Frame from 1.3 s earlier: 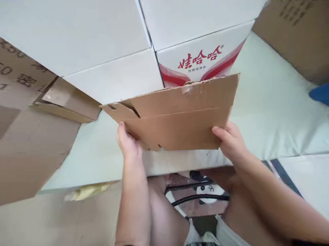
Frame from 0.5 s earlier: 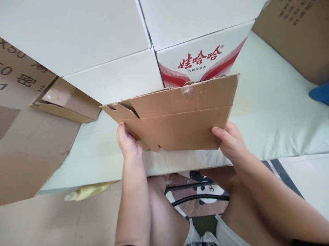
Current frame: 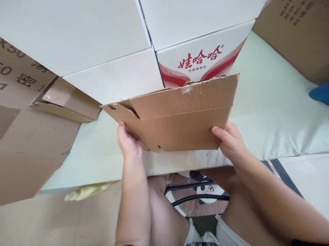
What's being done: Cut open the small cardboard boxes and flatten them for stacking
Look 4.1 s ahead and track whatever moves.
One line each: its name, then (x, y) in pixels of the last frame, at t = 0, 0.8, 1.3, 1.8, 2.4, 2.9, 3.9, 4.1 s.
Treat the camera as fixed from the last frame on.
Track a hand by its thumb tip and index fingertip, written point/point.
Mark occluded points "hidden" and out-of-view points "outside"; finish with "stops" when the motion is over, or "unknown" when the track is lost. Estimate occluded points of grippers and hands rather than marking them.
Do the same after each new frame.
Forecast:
flattened brown cardboard box: (175, 118) (172, 116) (149, 85) (158, 93) (174, 114) (178, 115) (186, 91) (207, 91)
left hand: (121, 120)/(126, 119) (117, 121)/(121, 120) (106, 124)/(114, 117) (113, 121)/(121, 118) (140, 121)/(136, 123) (154, 130)/(144, 116) (156, 121)/(147, 114) (145, 119)/(148, 115)
right hand: (208, 127)/(203, 125) (207, 127)/(201, 125) (202, 129)/(201, 128) (204, 129)/(200, 130) (203, 121)/(204, 116) (210, 116)/(212, 114) (200, 123)/(199, 120) (234, 105)/(227, 108)

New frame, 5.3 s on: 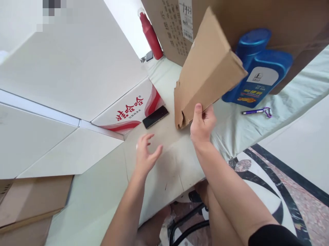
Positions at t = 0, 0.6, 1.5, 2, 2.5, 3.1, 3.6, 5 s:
flattened brown cardboard box: (205, 72) (179, 70) (157, 68) (164, 63) (159, 66) (128, 129) stops
small brown cardboard box with taped bottom: (36, 202) (36, 202) (36, 202) (36, 202) (36, 202) (36, 202) (36, 202) (37, 218)
right hand: (197, 102)/(190, 108) (184, 109)/(180, 102) (179, 115)/(176, 116) (179, 115)/(177, 117) (182, 116)/(179, 117) (172, 134)/(171, 135) (147, 171)/(148, 172) outside

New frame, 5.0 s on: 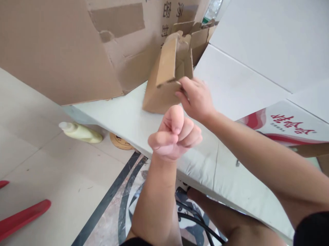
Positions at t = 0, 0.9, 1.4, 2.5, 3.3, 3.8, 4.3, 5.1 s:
small brown cardboard box with taped bottom: (169, 74) (275, 166) (297, 156) (310, 164) (292, 156) (312, 167) (308, 157) (323, 168)
left hand: (180, 117)/(172, 125) (262, 126)/(251, 117) unknown
right hand: (179, 91)/(177, 92) (295, 222)/(290, 216) (296, 196)/(294, 196) (280, 184)/(284, 175) (268, 173)/(252, 158) (294, 186)/(277, 162) (293, 172)/(256, 162) (256, 164)/(248, 157)

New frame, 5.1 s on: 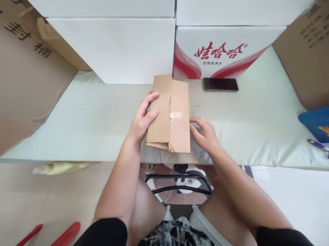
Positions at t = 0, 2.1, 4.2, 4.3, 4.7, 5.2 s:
small brown cardboard box with taped bottom: (170, 115) hidden (187, 123) (187, 123) (186, 122) (190, 122)
right hand: (188, 124)/(184, 120) (207, 111)/(204, 105) (201, 116)/(202, 111) (197, 118)/(197, 112) (203, 120)/(203, 103) (200, 119)/(205, 103)

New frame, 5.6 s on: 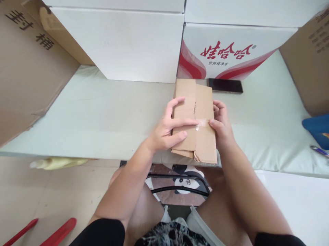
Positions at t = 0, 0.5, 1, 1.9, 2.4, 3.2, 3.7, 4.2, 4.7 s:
white utility knife: hidden hidden hidden (249, 111) (268, 128) (245, 129) (235, 126) stops
left hand: (187, 135)/(196, 126) (186, 133)/(195, 126) (182, 132)/(197, 126) (184, 129)/(195, 124) stops
right hand: (206, 120)/(209, 103) (201, 118)/(201, 117) (197, 122)/(198, 121) (237, 116)/(245, 109) (261, 117)/(261, 124) (249, 118)/(226, 120) (232, 115)/(215, 115) (218, 114)/(216, 113) (213, 116)/(213, 113)

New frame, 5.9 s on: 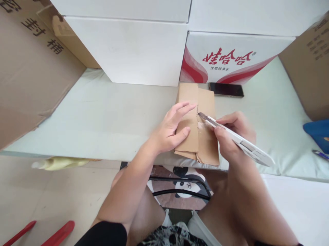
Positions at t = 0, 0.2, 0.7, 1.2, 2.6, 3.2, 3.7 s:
white utility knife: (236, 139) (239, 141) (244, 142) (246, 142) (246, 139) (248, 134) (248, 134)
left hand: (190, 130)/(195, 107) (190, 129)/(196, 109) (191, 130)/(196, 115) stops
right hand: (214, 128)/(216, 128) (214, 129)/(216, 130) (218, 130)/(217, 131) (219, 129)/(218, 129) (223, 127)/(221, 126) (231, 122)/(233, 119) (230, 123)/(233, 119)

